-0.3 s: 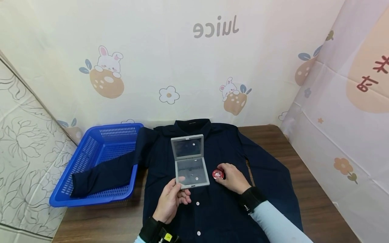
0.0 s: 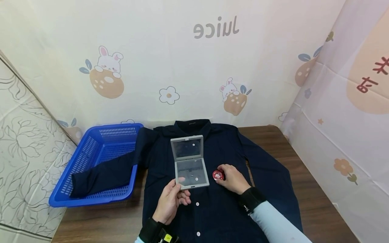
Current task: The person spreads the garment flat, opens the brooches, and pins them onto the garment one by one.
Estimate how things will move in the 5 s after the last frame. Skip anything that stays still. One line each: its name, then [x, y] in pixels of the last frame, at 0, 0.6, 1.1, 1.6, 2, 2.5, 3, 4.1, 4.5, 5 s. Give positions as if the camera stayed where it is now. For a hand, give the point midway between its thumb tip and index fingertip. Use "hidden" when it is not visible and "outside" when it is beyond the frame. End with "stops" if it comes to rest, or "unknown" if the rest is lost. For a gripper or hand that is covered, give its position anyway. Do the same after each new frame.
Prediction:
clear hinged box with gray frame: [190, 165] [190, 165] [194, 167] [198, 167] [198, 167] [199, 169] [197, 170] [194, 169] [194, 169] [196, 173]
right hand: [223, 177] [229, 159] [224, 139] [218, 141] [219, 143] [220, 150] [216, 170] [216, 169] [215, 170] [217, 168]

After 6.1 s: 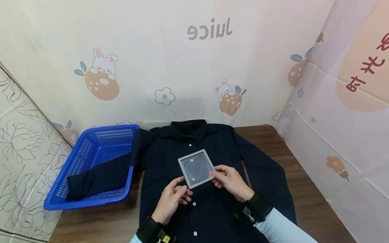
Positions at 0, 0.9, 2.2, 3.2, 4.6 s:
clear hinged box with gray frame: [197, 169] [261, 142] hidden [278, 144] [278, 144]
left hand: [192, 182] [196, 192] [201, 199] [203, 200] [203, 192]
right hand: [218, 172] [282, 147] unknown

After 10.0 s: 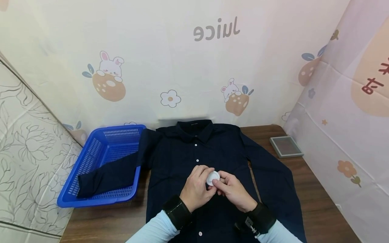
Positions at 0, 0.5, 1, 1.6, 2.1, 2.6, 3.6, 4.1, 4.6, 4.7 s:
round red brooch: [213, 178] [213, 180] [213, 180] [213, 181] [214, 181] [215, 181] [216, 179] [226, 161] [234, 143] [233, 141]
left hand: [221, 178] [220, 179] [220, 180] [220, 181] [224, 182] [222, 183] [222, 180] [221, 166] [222, 160] [221, 159]
right hand: [218, 182] [218, 182] [218, 184] [218, 185] [222, 180] [222, 180] [225, 180] [235, 162] [242, 142] [242, 140]

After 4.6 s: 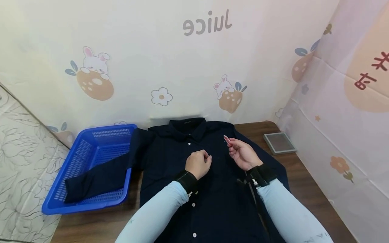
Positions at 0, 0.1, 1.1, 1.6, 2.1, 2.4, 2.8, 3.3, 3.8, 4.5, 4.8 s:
round red brooch: [227, 141] [227, 139] [221, 139] [220, 138] [219, 138] [219, 140] [219, 140] [219, 141] [219, 143] [217, 144] [216, 144]
left hand: [216, 159] [215, 158] [218, 152] [219, 150] stops
right hand: [236, 141] [235, 138] [230, 139] [229, 139] [227, 139] [227, 140] [228, 141] [228, 142] [227, 143] [225, 145] [224, 145]

